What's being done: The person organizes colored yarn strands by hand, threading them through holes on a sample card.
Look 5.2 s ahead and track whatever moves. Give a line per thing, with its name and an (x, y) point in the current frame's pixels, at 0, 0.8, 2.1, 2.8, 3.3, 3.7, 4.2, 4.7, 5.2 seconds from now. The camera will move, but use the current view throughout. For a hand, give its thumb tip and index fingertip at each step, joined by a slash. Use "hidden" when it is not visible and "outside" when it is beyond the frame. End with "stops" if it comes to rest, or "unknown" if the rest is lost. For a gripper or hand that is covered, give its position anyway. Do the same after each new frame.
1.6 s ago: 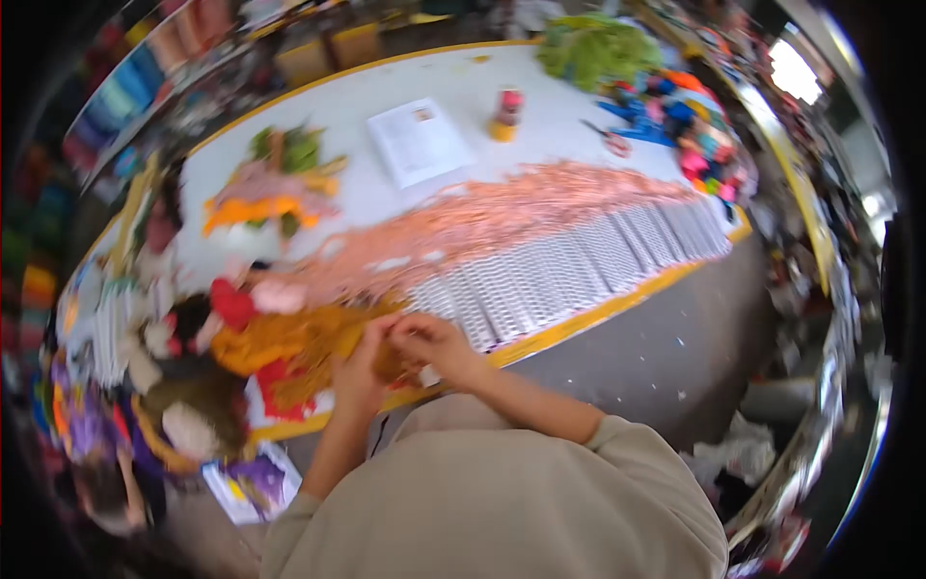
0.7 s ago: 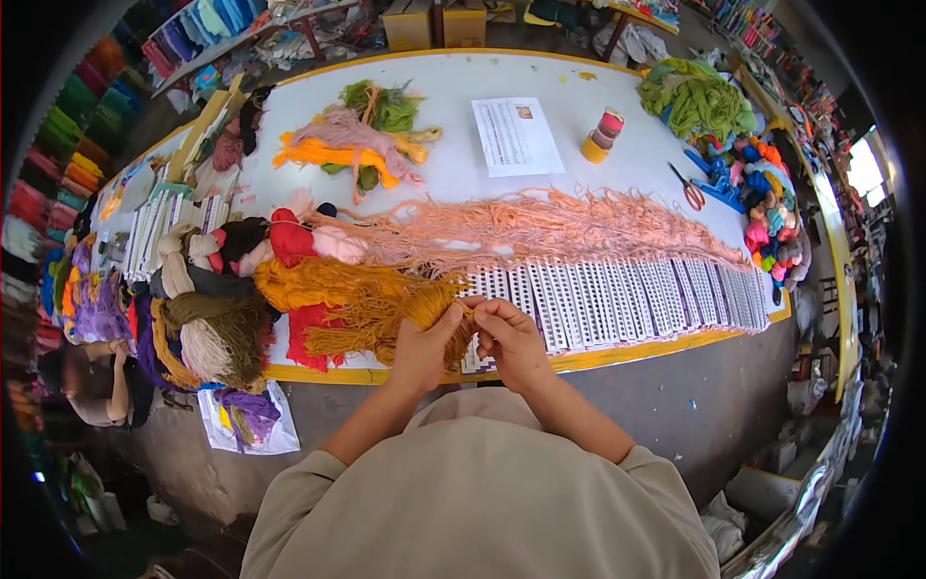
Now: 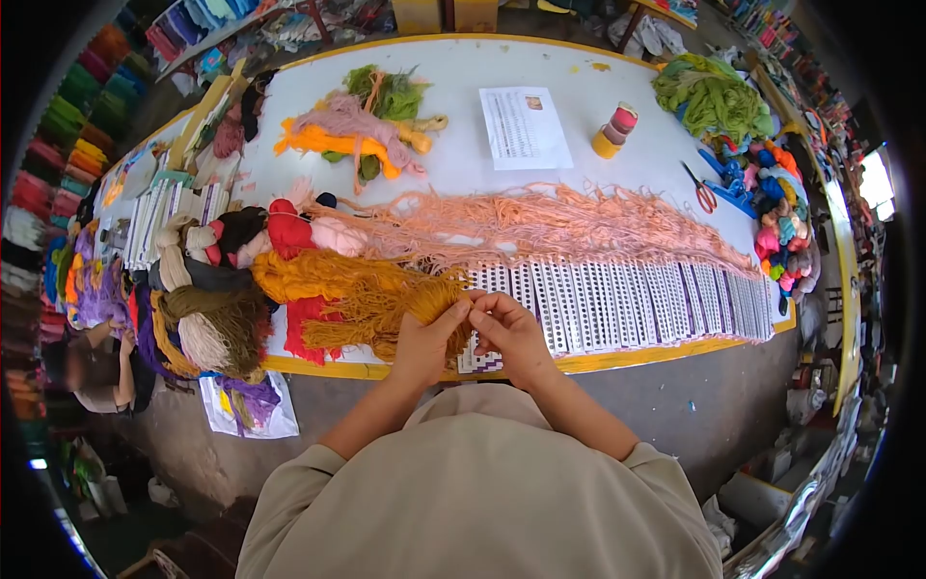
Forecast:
mustard yarn bundle: (398, 307) (405, 288) (423, 276) (424, 273) (422, 278) (420, 283) (378, 257) (411, 250) (381, 280)
mustard yarn strand: hidden (585, 271) (575, 262) (579, 273) (577, 271) (579, 273) (473, 261) hidden hidden
left hand: (465, 303)/(474, 296) (399, 265)/(409, 267) (484, 271)/(482, 277) (484, 270)/(487, 271) (492, 278)/(496, 286) (478, 282)/(472, 293) (325, 223)/(334, 223) (450, 231)/(461, 232) (431, 257)/(451, 250)
right hand: (478, 312)/(474, 311) (576, 261)/(574, 267) (490, 267)/(494, 265) (490, 276)/(492, 275) (487, 274)/(487, 273) (488, 273)/(488, 272) (488, 268)/(490, 272) (478, 251)/(477, 247) (458, 272)/(456, 271)

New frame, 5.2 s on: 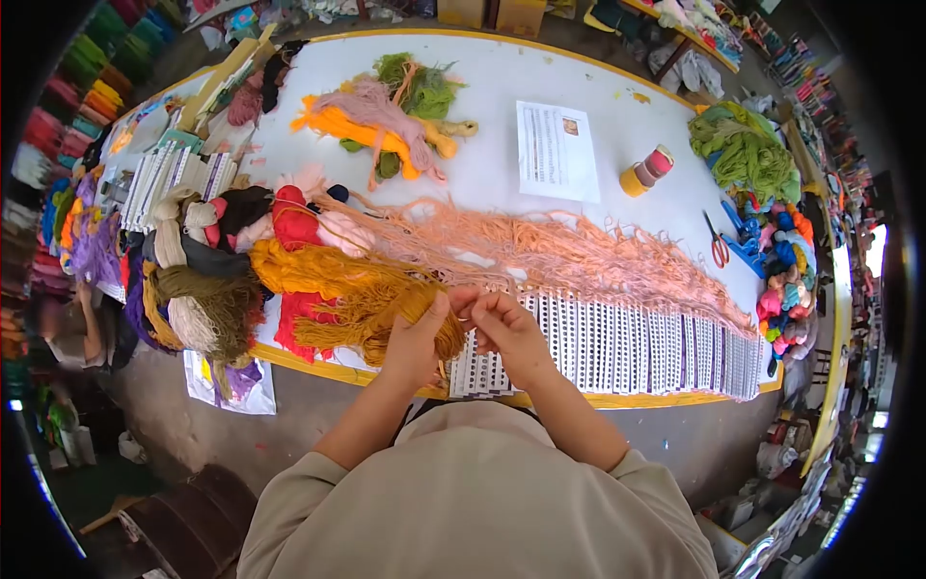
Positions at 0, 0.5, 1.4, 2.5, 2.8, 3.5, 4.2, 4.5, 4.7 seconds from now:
mustard yarn bundle: (391, 314) (380, 337) (372, 363) (345, 318) (375, 293) (418, 297) (418, 301) (413, 287) (402, 275)
mustard yarn strand: hidden hidden hidden (571, 330) (614, 338) (578, 309) (566, 313) (471, 298) hidden
left hand: (448, 299)/(470, 292) (444, 332)/(458, 323) (430, 352)/(457, 335) (259, 292)/(261, 288) (369, 290)/(378, 288) (491, 302)/(490, 313) (498, 313)/(497, 320) (436, 282)/(436, 295) (372, 243)/(379, 255)
right hand: (473, 317)/(471, 313) (470, 335)/(466, 338) (464, 356)/(460, 348) (685, 343)/(683, 348) (650, 329)/(651, 319) (500, 302)/(502, 299) (495, 307)/(496, 304) (491, 317)/(498, 307) (490, 316)/(499, 309)

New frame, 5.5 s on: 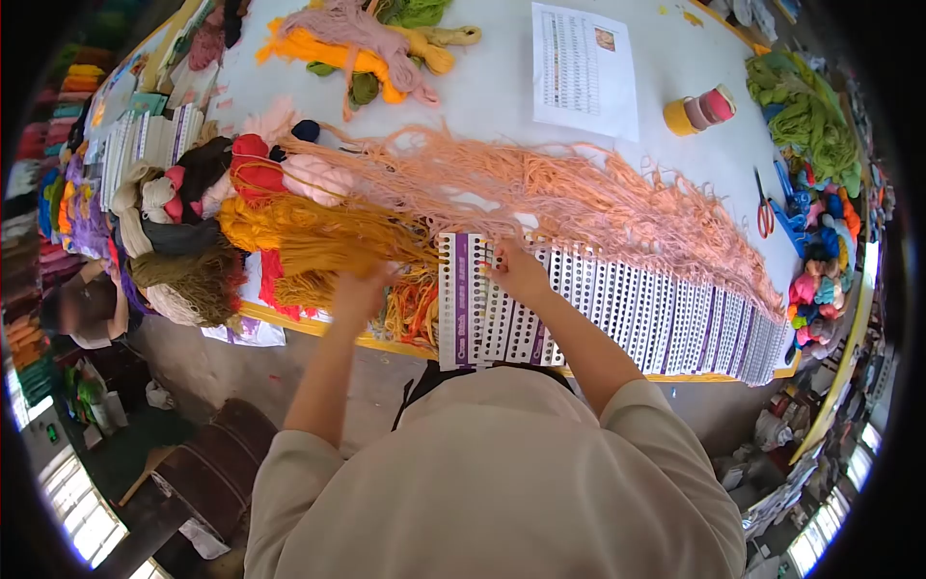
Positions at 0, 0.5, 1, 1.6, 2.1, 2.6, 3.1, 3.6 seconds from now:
mustard yarn bundle: (347, 255) (375, 262) (381, 261) (376, 263) (377, 262) (356, 337) (339, 372) (339, 379)
left hand: (384, 267)/(382, 271) (452, 283)/(440, 285) (452, 290)/(443, 292) (442, 265)/(446, 272) (426, 255)/(457, 255) (428, 337)/(455, 325) (411, 376)/(438, 362) (418, 390)/(437, 374)
right hand: (489, 272)/(502, 258) (499, 247)/(500, 232) (507, 239)/(508, 229) (500, 241)/(504, 228) (491, 256)/(493, 257) (461, 352)/(456, 348) (449, 386)/(451, 382) (447, 394)/(445, 394)

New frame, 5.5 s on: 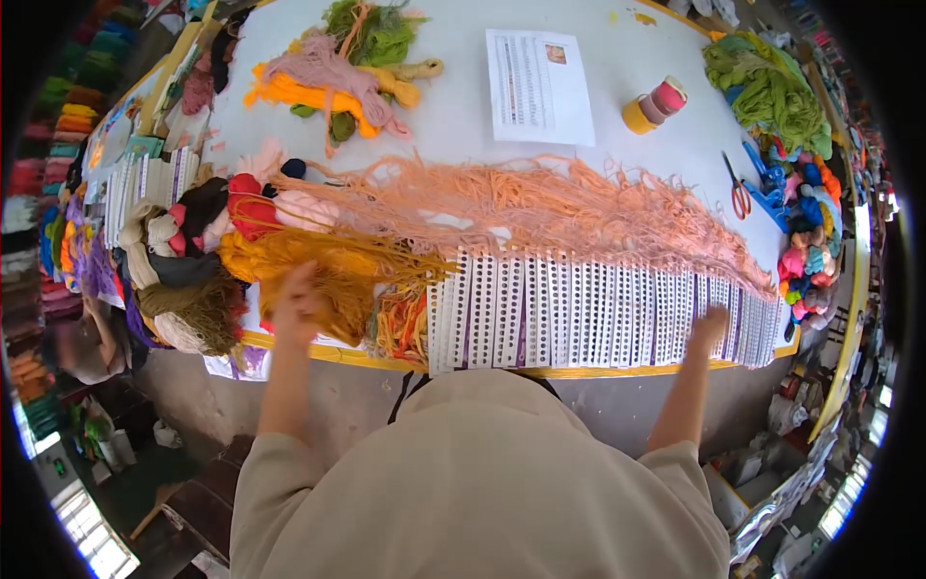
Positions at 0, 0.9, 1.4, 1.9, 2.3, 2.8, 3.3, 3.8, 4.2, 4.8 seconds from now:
mustard yarn bundle: (333, 282) (387, 267) (393, 261) (393, 272) (348, 253) (367, 300) (339, 348) (324, 366) (326, 364) (339, 353)
mustard yarn strand: (666, 326) (580, 260) (579, 272) (577, 274) (448, 255) hidden hidden hidden hidden hidden
left hand: (299, 274)/(307, 276) (479, 261)/(477, 274) (468, 258)/(475, 256) (486, 278)/(485, 278) (296, 203)/(305, 205) (423, 281)/(444, 263) (402, 339)/(427, 318) (369, 350)/(409, 332) (381, 356)/(414, 332) (407, 341)/(425, 324)
right hand: (701, 318)/(703, 309) (486, 261)/(495, 263) (487, 264)/(490, 266) (484, 265)/(485, 262) (480, 274)/(490, 267) (456, 287)/(458, 278) (426, 351)/(426, 344) (416, 357)/(417, 361) (413, 361)/(413, 350) (446, 346)/(444, 345)

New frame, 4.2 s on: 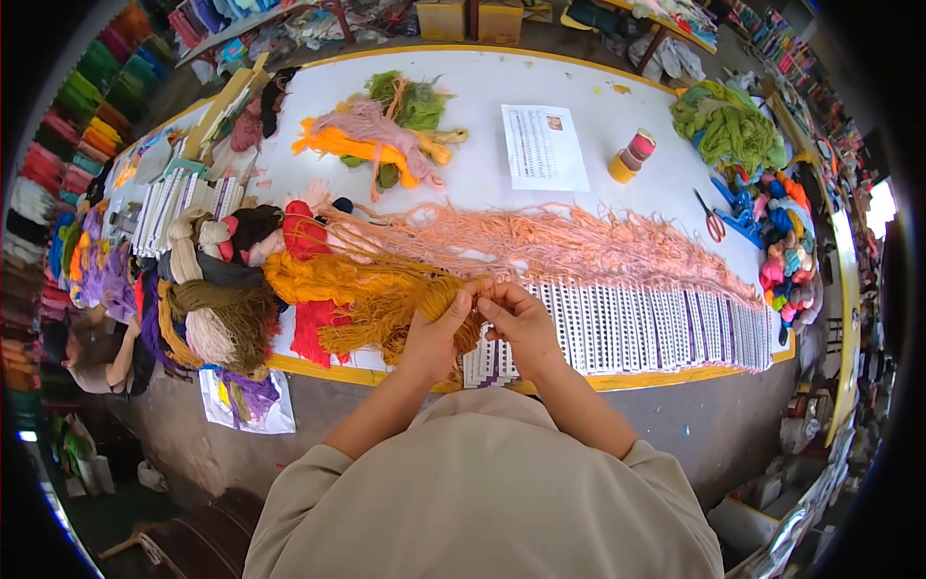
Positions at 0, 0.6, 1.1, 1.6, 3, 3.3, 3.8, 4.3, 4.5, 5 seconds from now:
mustard yarn bundle: (408, 310) (421, 301) (431, 293) (376, 320) (437, 278) (438, 291) (409, 264) (448, 286) (439, 288) (437, 304)
mustard yarn strand: hidden hidden hidden (594, 321) (587, 302) (587, 301) (487, 280) hidden hidden hidden
left hand: (462, 292)/(483, 283) (479, 286)/(491, 278) (489, 274)/(499, 272) (299, 298)/(300, 299) (493, 279)/(496, 280) (508, 302)/(508, 307) (375, 228)/(385, 238) (499, 270)/(509, 269) (494, 271)/(510, 269) (500, 289)/(511, 285)
right hand: (485, 300)/(482, 297) (508, 290)/(506, 291) (521, 280)/(519, 280) (687, 296)/(690, 301) (509, 294)/(514, 295) (510, 293)/(510, 292) (503, 303)/(510, 299) (511, 283)/(508, 282) (519, 283)/(517, 283) (521, 300)/(518, 301)

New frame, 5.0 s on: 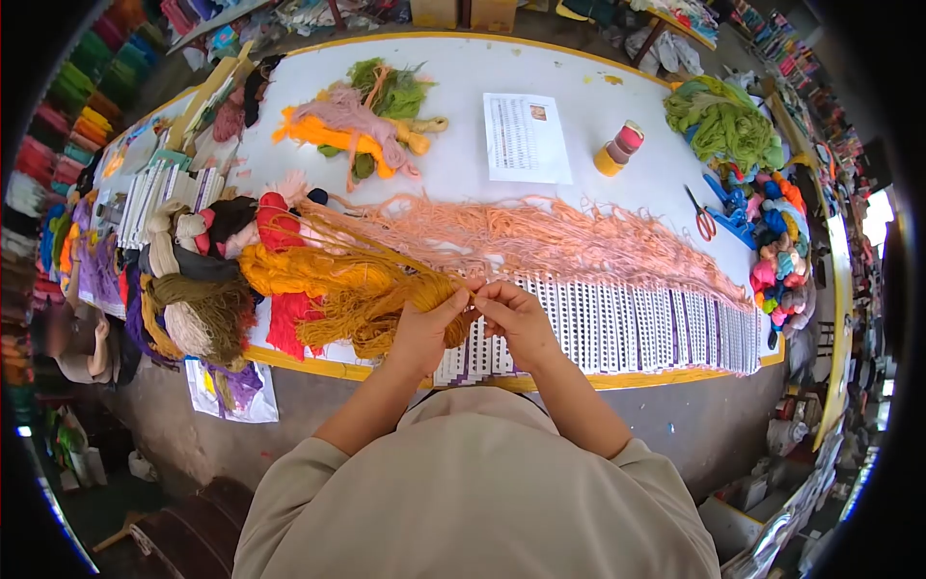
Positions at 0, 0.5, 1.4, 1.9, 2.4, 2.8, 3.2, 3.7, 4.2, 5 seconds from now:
mustard yarn bundle: (394, 304) (393, 311) (348, 288) (404, 288) (412, 281) (416, 275) (414, 287) (371, 259) (422, 273) (400, 291)
mustard yarn strand: hidden hidden (660, 331) (589, 281) (588, 280) (588, 288) (594, 291) (465, 264) hidden hidden
left hand: (459, 290)/(472, 286) (464, 299)/(472, 294) (304, 259)/(314, 255) (486, 283)/(479, 294) (489, 278)/(489, 285) (478, 271)/(480, 273) (493, 292)/(486, 301) (337, 218)/(346, 221) (467, 248)/(490, 248) (466, 281)/(475, 274)
right hand: (481, 301)/(478, 302) (481, 309)/(478, 310) (710, 310)/(708, 304) (499, 277)/(500, 277) (497, 276)/(497, 271) (495, 281)/(495, 271) (494, 282)/(494, 274) (491, 277)/(494, 275) (484, 276)/(484, 269) (474, 287)/(470, 284)

